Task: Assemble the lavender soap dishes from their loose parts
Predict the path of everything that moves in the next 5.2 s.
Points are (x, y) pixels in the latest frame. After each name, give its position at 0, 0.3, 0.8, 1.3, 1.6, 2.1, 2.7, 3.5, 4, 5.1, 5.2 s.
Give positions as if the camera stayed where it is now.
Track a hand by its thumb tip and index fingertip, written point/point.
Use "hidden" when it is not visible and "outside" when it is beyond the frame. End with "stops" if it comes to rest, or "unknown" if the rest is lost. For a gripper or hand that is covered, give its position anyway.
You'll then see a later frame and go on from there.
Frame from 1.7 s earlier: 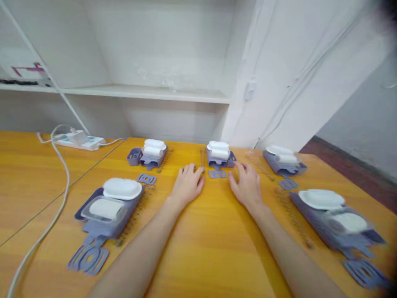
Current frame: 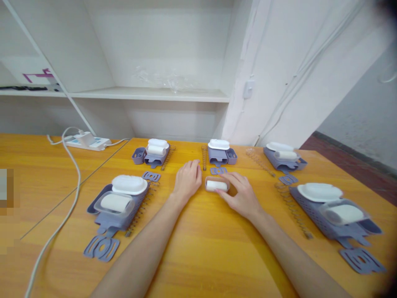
white roller: (216, 185) (217, 187) (213, 184) (212, 183) (213, 184) (182, 175) (193, 175) hidden hidden hidden hidden
clear plastic cover: (217, 185) (217, 186) (215, 184) (214, 183) (214, 184) (182, 175) (192, 174) hidden hidden hidden hidden
white oval brush lid: (218, 144) (218, 144) (218, 144) (218, 144) (218, 144) (218, 144) (218, 144) (217, 145) (245, 160) (260, 184) (263, 189)
left hand: (199, 168)/(200, 163) (206, 170)/(204, 171) (228, 194)/(220, 178) (220, 186)/(215, 179) (220, 187)/(219, 175) (207, 176)/(209, 170) (215, 188)/(217, 184) (205, 184)/(210, 177) (204, 183)/(209, 175) (198, 175)/(201, 172) (198, 175)/(201, 172)
right hand: (219, 189)/(219, 177) (231, 177)/(232, 187) (225, 182)/(222, 189) (226, 181)/(221, 185) (226, 182)/(220, 176) (227, 180)/(222, 175) (228, 158)/(228, 150) (220, 147)/(221, 142) (248, 159)/(250, 158) (246, 173)/(248, 173) (238, 170)/(240, 168)

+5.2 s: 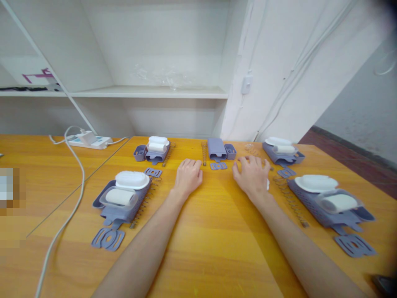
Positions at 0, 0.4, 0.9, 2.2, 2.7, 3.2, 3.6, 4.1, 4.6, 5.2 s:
lavender soap dish body: (216, 148) (214, 147) (213, 147) (212, 147) (212, 146) (224, 162) (224, 180) (225, 189) (226, 190) (227, 181)
right hand: (237, 163)/(239, 162) (217, 154)/(222, 148) (209, 154)/(216, 151) (208, 152)/(216, 150) (212, 152)/(215, 146) (228, 173)/(230, 161) (238, 181)/(238, 173) (239, 169)/(236, 185) (237, 171)/(234, 184) (241, 170)/(243, 168)

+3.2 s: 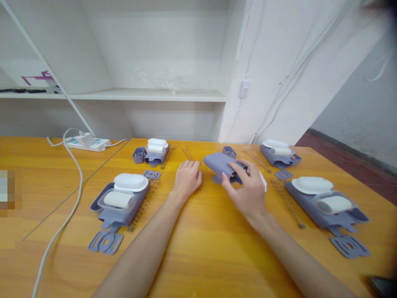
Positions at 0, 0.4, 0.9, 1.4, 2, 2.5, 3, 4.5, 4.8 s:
lavender soap dish body: (222, 165) (222, 182) (224, 192) (225, 193) (226, 184) (228, 194) (219, 205) (218, 191) (220, 191)
left hand: (197, 170)/(201, 167) (195, 170)/(198, 166) (195, 168)/(198, 165) (195, 168)/(198, 165) (196, 168)/(198, 165) (196, 168)/(198, 165) (196, 168)/(198, 165) (200, 169)/(188, 157) (194, 168)/(187, 154)
right hand: (226, 175)/(228, 163) (236, 183)/(236, 175) (237, 172)/(234, 187) (235, 173)/(232, 186) (239, 172)/(241, 170) (230, 173)/(232, 167) (217, 186)/(217, 177) (222, 192)/(216, 180) (222, 192)/(216, 179)

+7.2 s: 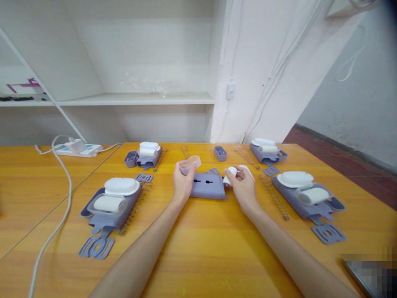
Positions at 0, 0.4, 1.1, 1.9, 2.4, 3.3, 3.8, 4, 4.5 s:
white roller: (230, 175) (227, 179) (223, 181) (222, 181) (222, 183) (221, 182) (219, 179) stops
right hand: (227, 169)/(232, 168) (223, 174)/(230, 170) (219, 178)/(222, 174) (218, 197)/(220, 175) (218, 198)/(218, 178) (216, 194)/(218, 174) (217, 185)/(216, 175) (229, 176)/(227, 183) (228, 177)/(225, 183)

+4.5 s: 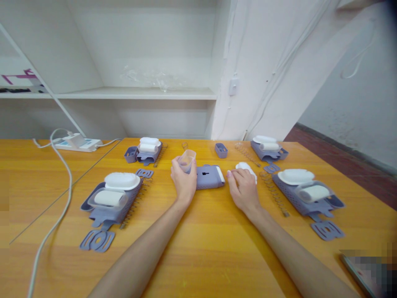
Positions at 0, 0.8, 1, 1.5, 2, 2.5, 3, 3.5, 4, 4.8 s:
white roller: (220, 174) hidden hidden hidden (219, 172) (218, 171) (219, 174) (220, 175) (221, 177) (224, 181)
clear plastic cover: (187, 160) (207, 171) (211, 172) (223, 170) (231, 168) (223, 173) (222, 175) (221, 176) (222, 178) (224, 182)
left hand: (194, 161)/(183, 157) (213, 172)/(204, 167) (210, 173)/(208, 171) (210, 173)/(209, 174) (208, 172)/(202, 171) (201, 168)/(198, 164) (201, 170)/(199, 165) (202, 171)/(200, 166) (204, 172)/(202, 168) (206, 175)/(205, 171)
right hand: (229, 174)/(226, 179) (219, 184)/(215, 168) (217, 184)/(217, 166) (220, 180)/(229, 160) (226, 175)/(239, 156) (220, 185)/(223, 161) (219, 186)/(223, 163) (219, 187)/(223, 165) (216, 189)/(219, 168) (241, 172)/(240, 162)

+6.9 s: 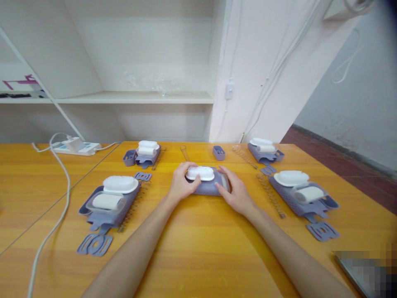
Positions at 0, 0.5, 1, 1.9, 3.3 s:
left hand: (198, 176)/(199, 168) (199, 181)/(201, 168) (209, 183)/(197, 160) (210, 185)/(199, 170) (210, 187)/(198, 172)

